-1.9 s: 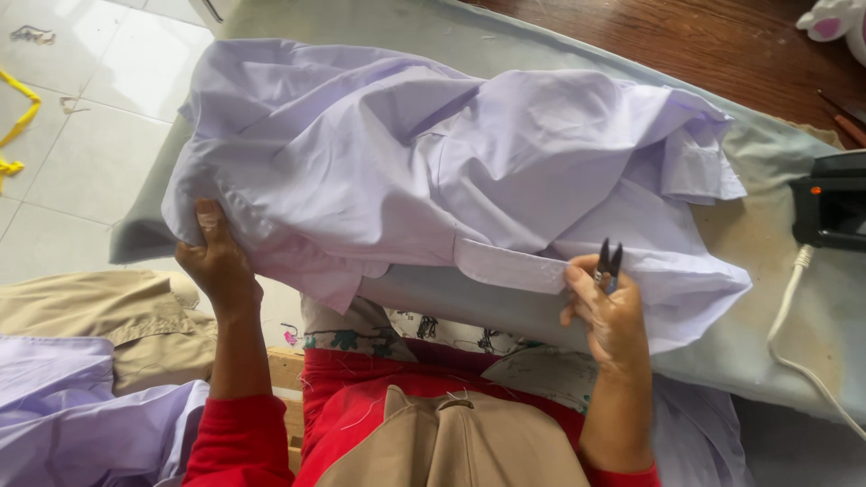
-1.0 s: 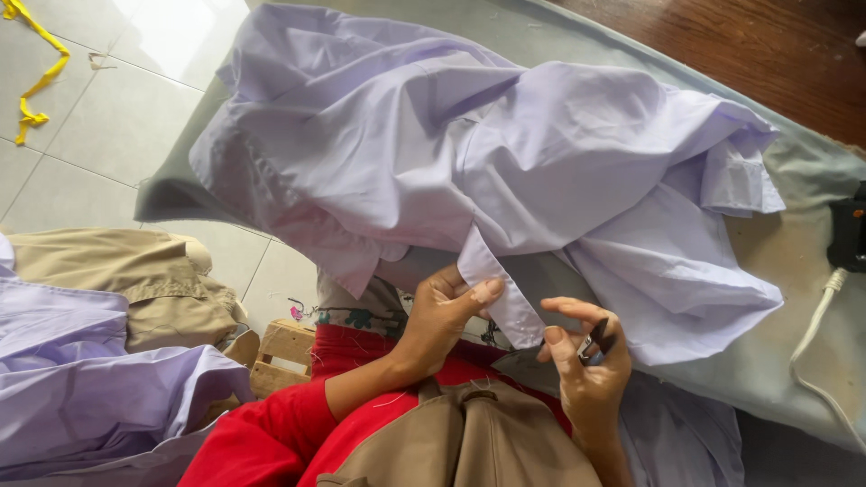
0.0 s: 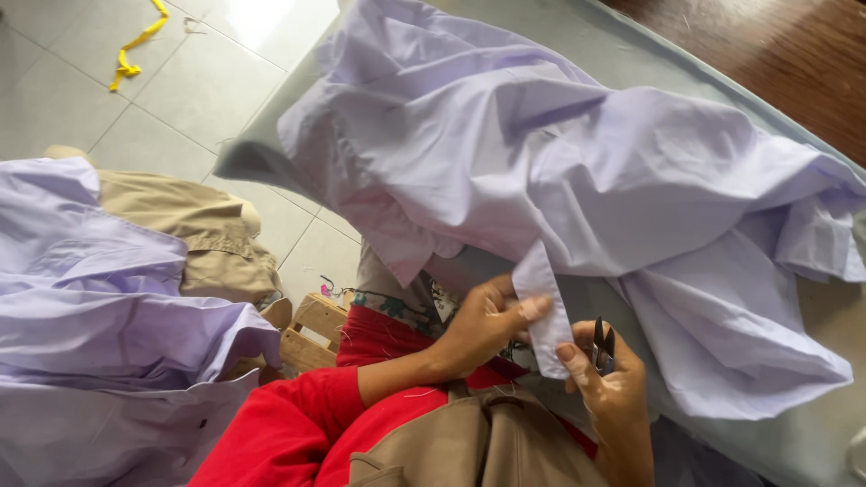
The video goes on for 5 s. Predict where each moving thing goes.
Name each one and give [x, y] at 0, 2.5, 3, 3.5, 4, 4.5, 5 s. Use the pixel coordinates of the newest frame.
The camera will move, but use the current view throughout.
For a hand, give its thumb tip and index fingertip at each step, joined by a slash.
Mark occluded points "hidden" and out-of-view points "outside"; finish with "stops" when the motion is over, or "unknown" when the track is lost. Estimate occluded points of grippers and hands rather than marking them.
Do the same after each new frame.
pale lavender shirt with green badge: [555, 196] [597, 135] [593, 150] [550, 65] [569, 87] [557, 111] [569, 96]
black thread snips: [602, 349] outside [742, 259] [566, 329] [703, 321] [711, 316] [701, 309]
left hand: [549, 312]/[556, 305] [240, 71]/[262, 56] [365, 111]/[358, 75] outside [314, 109]/[303, 84] [470, 242]/[483, 229] [461, 239]/[469, 211]
right hand: [563, 355]/[567, 358] outside/[857, 293] [721, 249]/[707, 263] [545, 337]/[542, 344] [682, 322]/[690, 319] [684, 320]/[687, 322] [676, 316]/[676, 324]

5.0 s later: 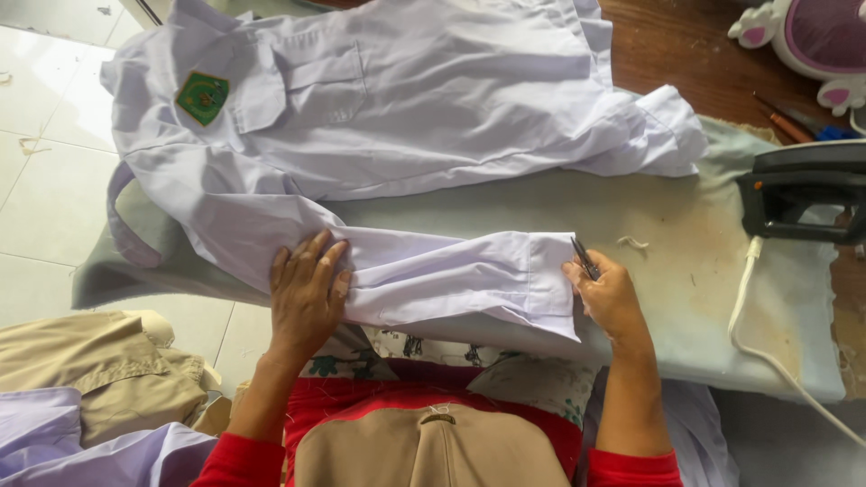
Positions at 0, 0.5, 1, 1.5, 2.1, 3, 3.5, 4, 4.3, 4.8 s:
pale lavender shirt with green badge: [399, 115] [409, 118] [456, 126] [447, 126] [445, 120] [441, 111] [468, 99] [446, 175] [467, 163] [466, 169]
black thread snips: [585, 260] [668, 103] [705, 244] [671, 238] [672, 238] [693, 146] [628, 157] [566, 167] [531, 173] [379, 197]
left hand: [349, 278]/[346, 249] [341, 258]/[334, 242] [349, 258]/[333, 239] [347, 252]/[327, 233] [346, 251]/[328, 231] [255, 103]/[259, 112] [273, 189]/[269, 182] [314, 272]/[317, 257] [334, 208]/[347, 180] [356, 251]/[355, 249]
right hand: [568, 274]/[571, 280] [644, 98]/[654, 107] [676, 230]/[662, 240] [651, 233]/[646, 237] [650, 231]/[641, 240] [676, 146]/[674, 164] unknown

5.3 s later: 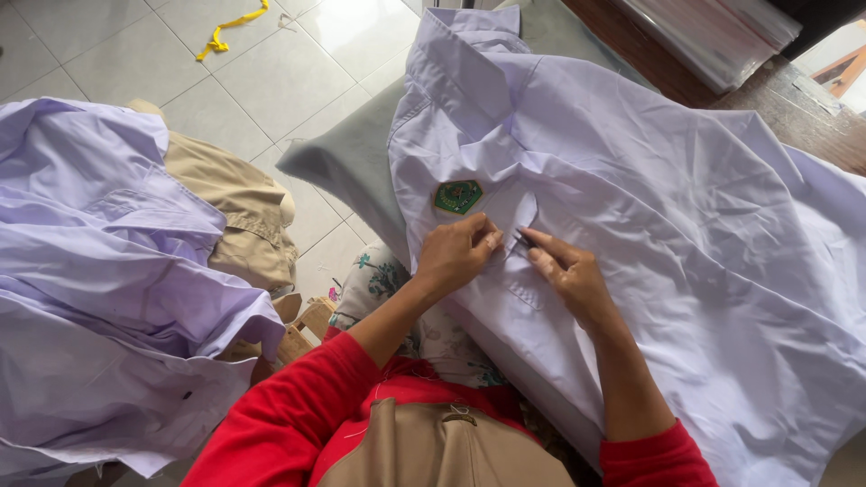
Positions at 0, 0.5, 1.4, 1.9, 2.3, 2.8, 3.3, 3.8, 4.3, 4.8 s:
pale lavender shirt with green badge: [636, 250] [637, 250] [638, 246] [641, 249] [640, 242] [639, 245] [628, 245] [637, 237] [611, 233] [609, 229]
black thread snips: [526, 241] [534, 247] [538, 237] [545, 234] [576, 225] [568, 202] [523, 195] [509, 210] [501, 208] [498, 207]
left hand: [496, 245]/[496, 245] [496, 243]/[500, 241] [509, 246]/[510, 242] [483, 241]/[484, 247] [382, 242]/[367, 219] [506, 251]/[511, 228] [477, 215]/[482, 194] [488, 207]/[495, 200] [469, 203]/[477, 195] [472, 207]/[478, 198]
right hand: [532, 257]/[525, 233] [540, 263]/[532, 250] [541, 253]/[535, 236] [554, 247]/[548, 231] [562, 231]/[556, 236] [556, 212]/[543, 223] [495, 210]/[495, 191] [500, 206]/[498, 205] [489, 216]/[499, 215] [493, 214]/[496, 223]

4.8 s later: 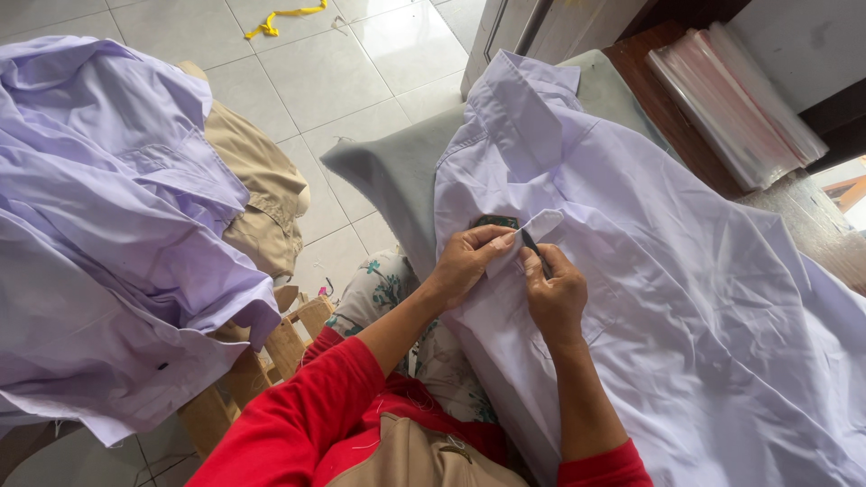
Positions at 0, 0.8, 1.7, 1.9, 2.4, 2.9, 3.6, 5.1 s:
left hand: [511, 245]/[517, 238] [500, 239]/[508, 228] [495, 237]/[504, 225] [496, 239]/[505, 226] [496, 239]/[506, 226] [500, 253]/[512, 228] [495, 259]/[515, 239] [493, 259]/[508, 235]
right hand: [528, 256]/[528, 265] [522, 269]/[520, 270] [528, 259]/[532, 268] [529, 257]/[532, 266] [530, 258]/[532, 268] [522, 256]/[526, 250] [521, 264]/[523, 249] [532, 258]/[531, 262]

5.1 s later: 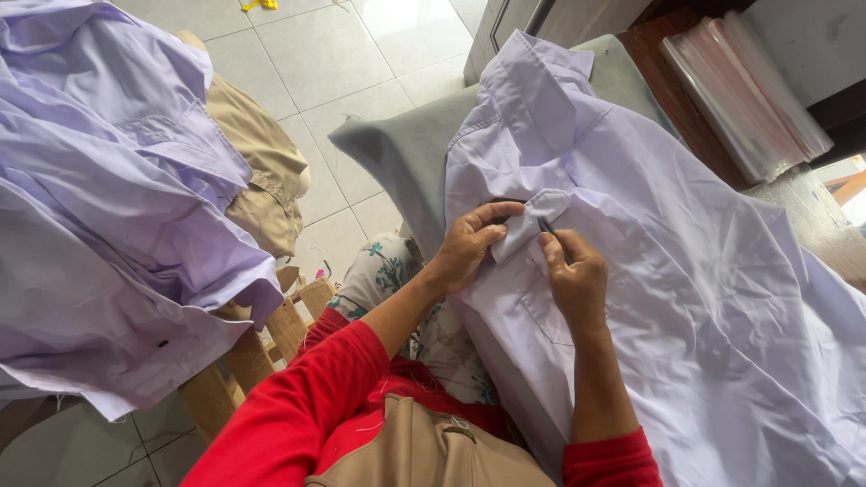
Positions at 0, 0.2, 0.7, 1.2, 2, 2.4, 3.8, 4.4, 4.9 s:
pale lavender shirt with green badge: [649, 284] [645, 284] [651, 279] [651, 283] [650, 279] [648, 280] [659, 298] [681, 311] [695, 315]
black thread snips: [548, 231] [556, 241] [542, 241] [536, 268] [525, 265] [514, 263] [563, 298] [652, 329] [743, 415]
left hand: [504, 242]/[519, 218] [502, 250]/[522, 226] [509, 270]/[530, 211] [499, 246]/[503, 231] [493, 244]/[498, 233] [492, 243]/[498, 233] [501, 250]/[507, 237] [591, 242]/[620, 234] [563, 229]/[558, 238]
right hand: [544, 242]/[543, 246] [533, 244]/[545, 224] [524, 243]/[527, 234] [507, 270]/[511, 257] [506, 280]/[516, 275] [505, 274]/[521, 283] [541, 306]/[528, 295] [644, 344]/[656, 330] [738, 427]/[752, 426]

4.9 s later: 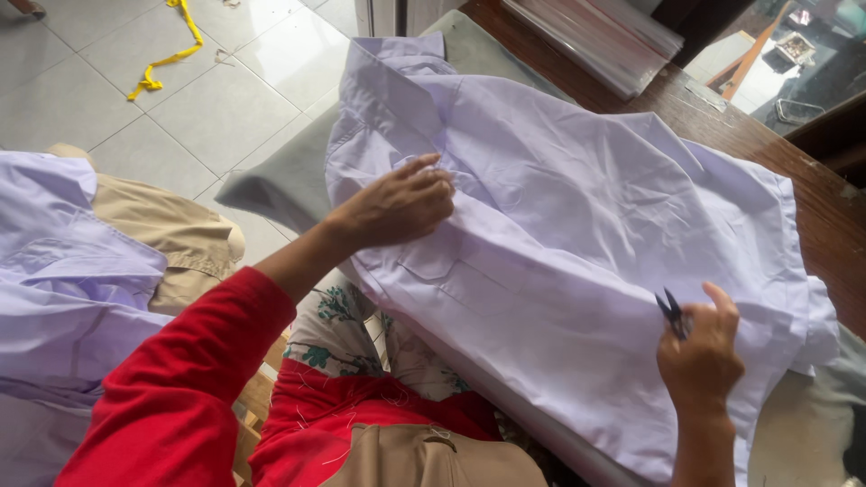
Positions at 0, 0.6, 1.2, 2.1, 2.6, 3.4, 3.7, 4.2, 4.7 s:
pale lavender shirt with green badge: [582, 243] [570, 251] [568, 242] [563, 232] [538, 228] [553, 208] [557, 209] [567, 218] [561, 210]
black thread snips: [674, 315] [658, 342] [680, 375] [612, 304] [571, 261] [632, 240] [631, 218] [548, 232] [506, 260]
left hand: [443, 208]/[440, 219] [415, 228]/[412, 227] [424, 178]/[416, 179] [346, 210]/[340, 205] [454, 206]/[471, 176] [460, 151]/[444, 149] [481, 224]/[487, 199] [478, 256]/[472, 254] [479, 251]/[473, 248]
right hand: [674, 327]/[684, 322] [639, 341]/[636, 330] [680, 393]/[683, 371] unknown

